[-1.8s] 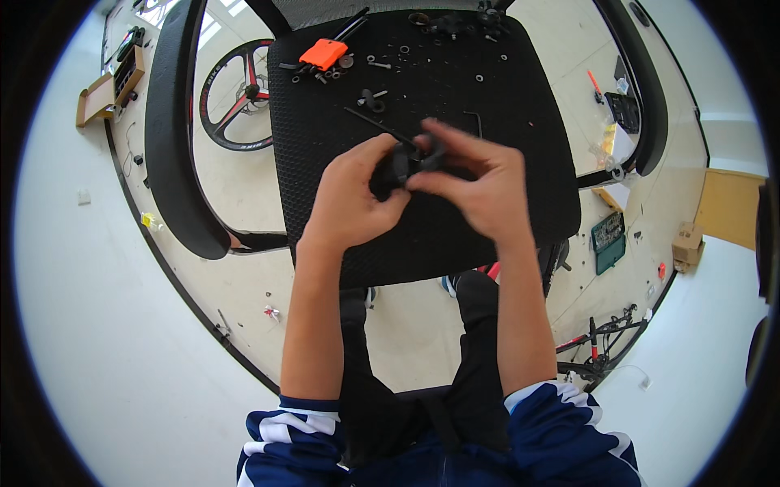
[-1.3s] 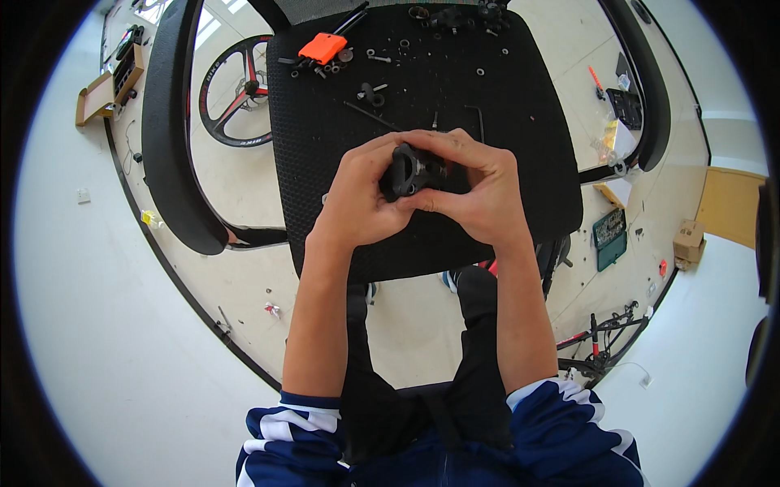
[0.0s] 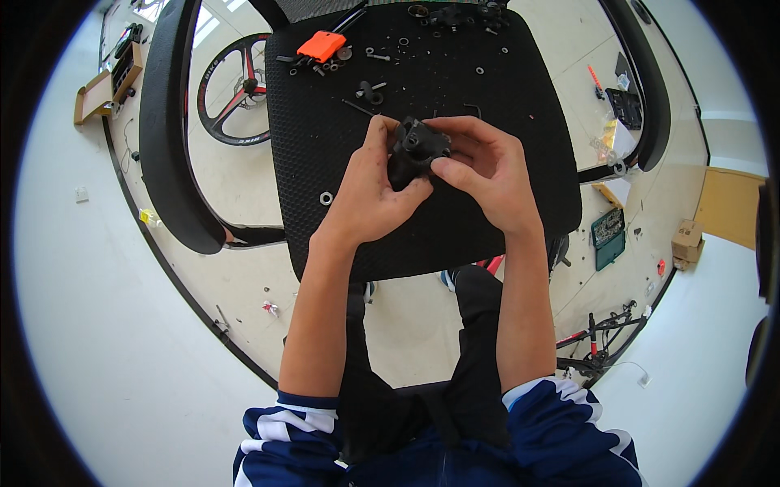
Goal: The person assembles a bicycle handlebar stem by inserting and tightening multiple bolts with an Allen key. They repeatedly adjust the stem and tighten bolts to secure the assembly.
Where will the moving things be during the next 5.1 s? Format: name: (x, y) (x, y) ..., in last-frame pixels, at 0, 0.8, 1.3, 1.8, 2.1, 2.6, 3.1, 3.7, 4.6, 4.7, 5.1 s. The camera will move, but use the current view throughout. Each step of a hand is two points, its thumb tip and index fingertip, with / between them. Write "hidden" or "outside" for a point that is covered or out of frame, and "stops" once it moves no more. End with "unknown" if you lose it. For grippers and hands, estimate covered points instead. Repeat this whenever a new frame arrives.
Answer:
black handlebar stem with faceplate: (416, 149) (396, 169) (391, 184) (391, 191) (391, 185) stops
left hand: (425, 179)/(405, 140) (398, 194)/(397, 139) (379, 210)/(378, 159) (380, 214)/(381, 167) (379, 209)/(379, 161) (377, 206)/(376, 155) (378, 207)/(378, 159) stops
right hand: (434, 164)/(426, 123) (417, 192)/(410, 146) (410, 211)/(405, 157) (409, 215)/(409, 167) (407, 210)/(409, 162) (409, 206)/(404, 155) (408, 209)/(404, 158) (408, 209)/(404, 160) (434, 155)/(428, 144) stops

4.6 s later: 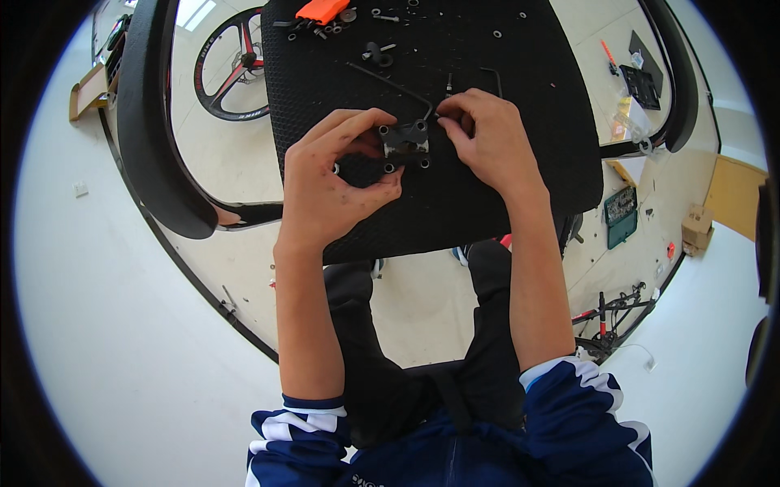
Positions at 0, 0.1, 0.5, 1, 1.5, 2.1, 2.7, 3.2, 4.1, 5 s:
steel stem bolt: hidden (440, 119) (450, 118) (431, 129) (435, 131) hidden hidden (434, 122) (425, 107) (424, 106)
steel stem bolt: (447, 106) (447, 106) (447, 106) (447, 106) (447, 106) (447, 106) (447, 106) (447, 106) (459, 143) (439, 127)
left hand: (391, 172)/(392, 119) (391, 173)/(393, 122) (388, 177)/(393, 124) (390, 177)/(396, 123) (392, 176)/(400, 123) (400, 176)/(403, 126) (405, 173)/(404, 124) (402, 170)/(401, 119) (400, 163)/(392, 112) (428, 165)/(397, 124)
right hand: (449, 122)/(442, 111) (449, 124)/(441, 111) (454, 127)/(450, 105) (447, 142)/(439, 124) (450, 143)/(441, 122) (434, 137)/(446, 135) (431, 131)/(449, 128) (463, 100)/(467, 111) (464, 150)/(466, 141) (444, 133)/(452, 130)

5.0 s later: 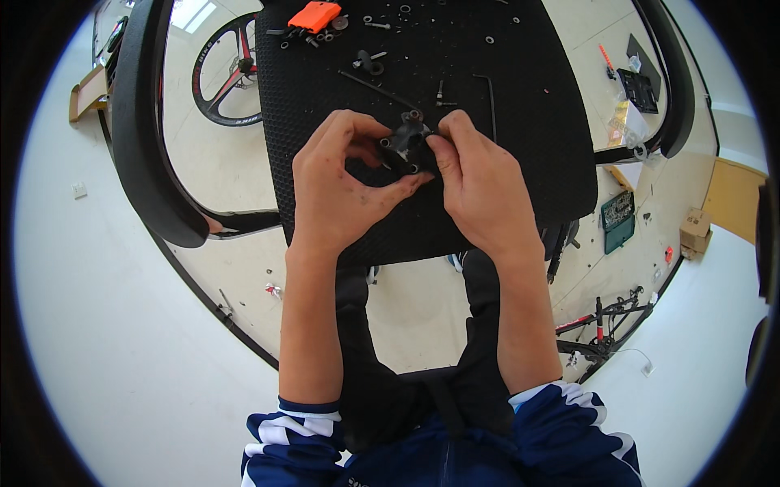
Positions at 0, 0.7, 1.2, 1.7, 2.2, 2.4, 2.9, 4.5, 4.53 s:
black handlebar stem with faceplate: (406, 144) (394, 122) (410, 129) (409, 149) (413, 156) (414, 157) (419, 128) (421, 134) (421, 135)
steel stem bolt: (414, 114) hidden hidden hidden hidden hidden (459, 120) (460, 107) (462, 108)
steel stem bolt: (428, 135) hidden hidden (449, 141) (457, 149) (457, 154) hidden hidden hidden
left hand: (419, 174)/(387, 133) (415, 138)/(398, 116) (411, 128)/(414, 129) (400, 124)/(420, 135) (399, 123)/(423, 158) (403, 123)/(422, 161) (420, 132)/(419, 117) (462, 165)/(431, 117) (465, 167)/(434, 118)
right hand: (434, 141)/(442, 138) (446, 120)/(450, 130) (455, 114)/(456, 127) (454, 131)/(458, 130) (463, 138)/(457, 136) (462, 146)/(461, 142) (461, 137)/(467, 145) (465, 118)/(459, 134) (465, 119)/(459, 135)

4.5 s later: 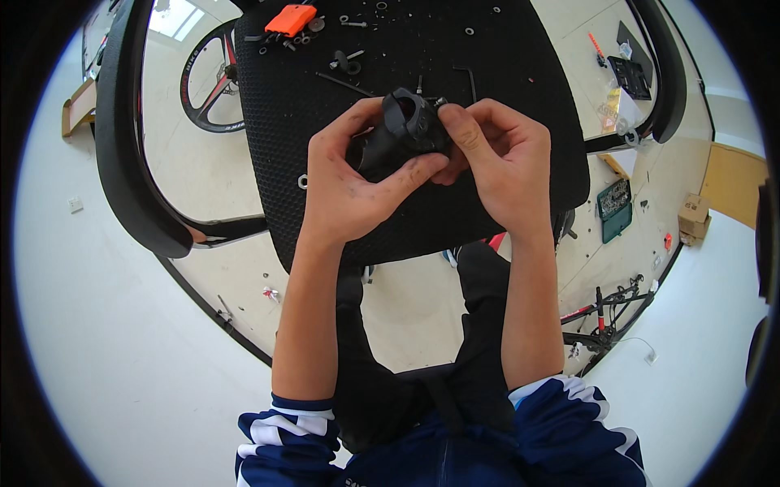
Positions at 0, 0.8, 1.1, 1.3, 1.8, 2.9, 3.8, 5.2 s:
black handlebar stem with faceplate: (397, 133) (401, 127) (403, 128) (407, 130) (411, 128) (398, 127) (393, 124) (411, 153)
left hand: (443, 163)/(411, 115) (438, 151)/(415, 122) (440, 158)/(416, 124) (446, 162)/(421, 122) (446, 162)/(420, 123) (431, 149)/(412, 128) (419, 142)/(402, 120) (407, 120)/(424, 165)
right hand: (440, 113)/(437, 130) (458, 135)/(461, 117) (453, 137)/(457, 118) (458, 132)/(462, 115) (463, 128)/(468, 115) (442, 119)/(445, 122) (445, 121)/(440, 121) (453, 118)/(446, 117)

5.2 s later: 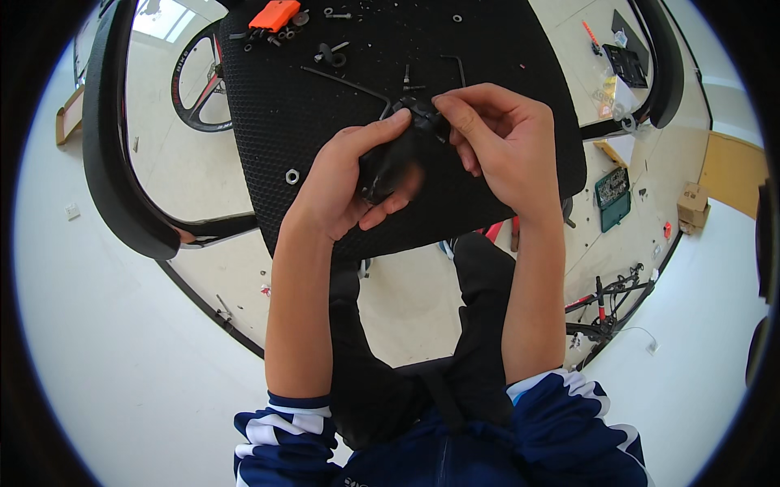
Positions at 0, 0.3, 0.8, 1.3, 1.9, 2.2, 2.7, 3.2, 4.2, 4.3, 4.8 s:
black handlebar stem with faceplate: (400, 144) (402, 143) (407, 151) (390, 140) (394, 115) (402, 114) (402, 130) (402, 130) (410, 144) stops
steel stem bolt: hidden hidden hidden hidden (420, 76) (420, 75) (383, 98) hidden hidden hidden hidden
steel stem bolt: hidden (437, 103) (430, 104) (422, 105) (451, 113) (462, 110) (433, 107) hidden hidden hidden hidden
left hand: (394, 110)/(414, 155) (382, 100)/(436, 153) (391, 109)/(434, 163) (399, 119)/(405, 139) (414, 147)/(393, 85) (414, 149)/(387, 69) (381, 154)/(394, 101) (410, 169)/(401, 92) (405, 166)/(417, 112) (404, 165)/(414, 111) (404, 165)/(410, 112)
right hand: (442, 106)/(434, 105) (448, 100)/(431, 101) (443, 109)/(442, 110) (420, 119)/(408, 95) (464, 113)/(453, 93) (471, 110)/(466, 93) (446, 114)/(429, 94) (440, 115)/(445, 125) (430, 97)/(442, 107) (434, 98)/(443, 112) (435, 104)/(436, 112)

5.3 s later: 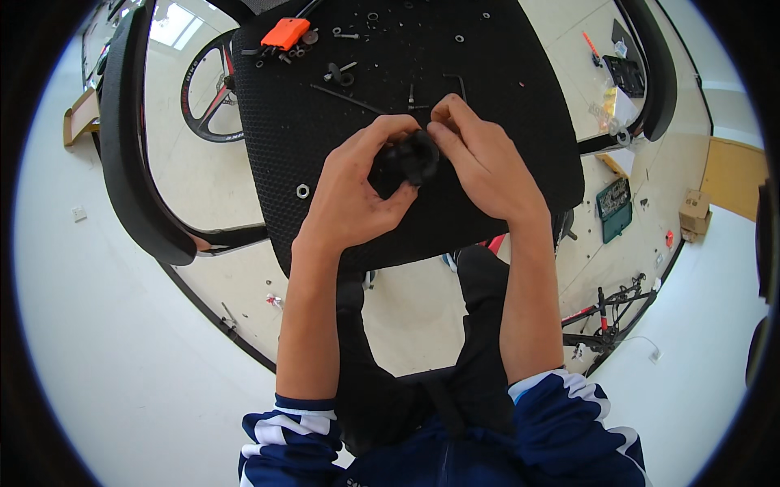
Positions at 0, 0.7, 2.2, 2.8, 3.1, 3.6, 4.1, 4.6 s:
black handlebar stem with faceplate: (407, 159) (394, 134) (391, 143) (393, 140) (395, 138) (405, 134) (395, 137) (393, 134)
left hand: (411, 180)/(417, 129) (399, 159)/(395, 114) (393, 158)/(387, 100) (392, 156)/(392, 95) (394, 154)/(391, 93) (402, 154)/(396, 96) (399, 152)/(394, 93) (396, 152)/(390, 93)
right hand: (435, 123)/(439, 130) (408, 155)/(419, 117) (417, 173)/(403, 115) (416, 174)/(402, 112) (420, 168)/(411, 97) (430, 159)/(430, 94) (413, 169)/(416, 109) (410, 167)/(413, 104)

